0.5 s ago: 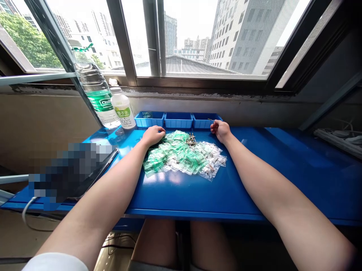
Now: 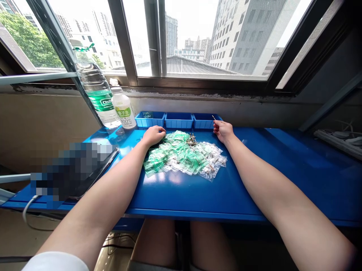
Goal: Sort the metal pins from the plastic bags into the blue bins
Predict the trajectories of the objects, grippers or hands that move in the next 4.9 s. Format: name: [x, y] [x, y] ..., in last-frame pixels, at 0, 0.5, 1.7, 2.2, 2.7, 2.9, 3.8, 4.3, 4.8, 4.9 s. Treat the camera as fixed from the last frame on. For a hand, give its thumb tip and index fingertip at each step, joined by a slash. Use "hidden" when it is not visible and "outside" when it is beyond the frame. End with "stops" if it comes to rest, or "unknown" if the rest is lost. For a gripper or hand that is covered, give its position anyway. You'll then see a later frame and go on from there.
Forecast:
metal pin: hidden hidden [193, 136] [197, 128] [212, 118] [211, 118] hidden hidden hidden hidden
right hand: [213, 121]/[215, 122] [213, 121]/[214, 122] [195, 137]/[194, 137] [198, 130]/[200, 131] [213, 121]/[214, 123] [214, 122]/[214, 124] [211, 121]/[212, 125] [201, 125]/[204, 129] [187, 134]/[186, 136] [185, 136]/[185, 137]

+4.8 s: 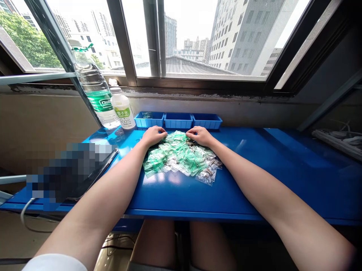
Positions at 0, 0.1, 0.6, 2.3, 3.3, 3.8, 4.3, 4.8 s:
left hand: [167, 133]/[166, 135] [168, 133]/[166, 135] [169, 129]/[169, 128] [158, 124]/[157, 121] [166, 134]/[167, 133] [166, 134]/[167, 134] [167, 133]/[168, 130] [179, 138]/[182, 137]

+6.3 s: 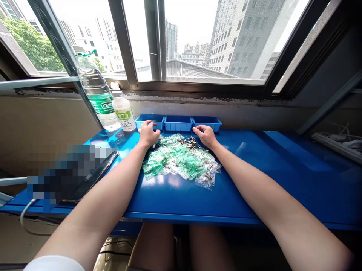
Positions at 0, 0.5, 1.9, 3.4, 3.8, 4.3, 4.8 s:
metal pin: hidden hidden hidden [197, 132] [212, 120] [218, 120] hidden
left hand: [157, 130]/[157, 126] [162, 135]/[163, 137] stops
right hand: [193, 128]/[194, 133] [198, 136]/[194, 136] [214, 125]/[213, 128] [201, 130]/[203, 137] [214, 119]/[214, 128] [220, 118]/[218, 126] [208, 122]/[208, 129]

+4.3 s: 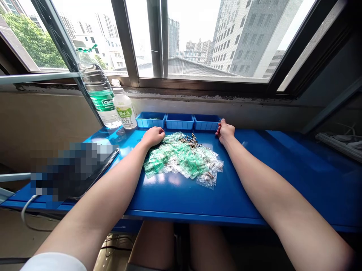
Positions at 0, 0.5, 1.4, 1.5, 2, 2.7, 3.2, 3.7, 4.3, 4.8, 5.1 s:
metal pin: hidden hidden [193, 136] [194, 136] [196, 135] [218, 119] [215, 121] [219, 120] hidden hidden hidden
right hand: [222, 117]/[220, 124] [210, 121]/[210, 127] [196, 136]/[194, 136] [196, 136]/[195, 137] [197, 134]/[197, 137] [220, 122]/[217, 128] [220, 122]/[217, 128] [219, 121]/[217, 128] [201, 129]/[204, 133] [193, 137]/[197, 139] [194, 136]/[195, 138]

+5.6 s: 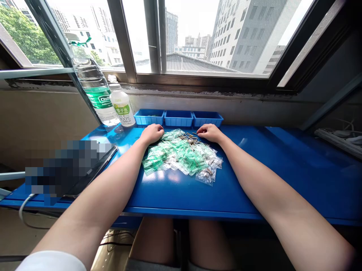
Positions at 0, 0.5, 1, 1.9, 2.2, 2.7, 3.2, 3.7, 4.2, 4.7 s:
metal pin: [197, 133] [202, 130] [217, 118] hidden hidden hidden hidden hidden hidden hidden
metal pin: hidden hidden hidden hidden hidden [192, 134] [194, 134] [205, 122] [222, 118] hidden
right hand: [199, 135]/[197, 134] [202, 126]/[202, 128] [218, 119]/[218, 119] [211, 120]/[213, 122] [195, 134]/[195, 134] [193, 135]/[192, 135] [195, 134]/[194, 136] [204, 123]/[202, 126] [223, 122]/[222, 121] unknown

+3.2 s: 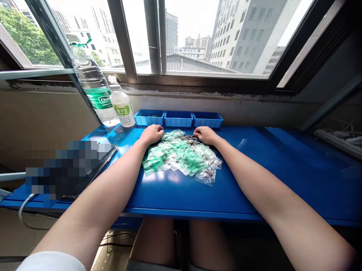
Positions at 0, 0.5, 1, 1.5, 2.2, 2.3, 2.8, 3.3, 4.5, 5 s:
metal pin: [193, 135] [204, 123] [221, 118] hidden hidden hidden hidden hidden hidden hidden
metal pin: hidden hidden hidden hidden hidden hidden [196, 137] [198, 129] hidden hidden
right hand: [194, 134]/[194, 137] [203, 123]/[202, 126] [222, 122]/[222, 122] unknown

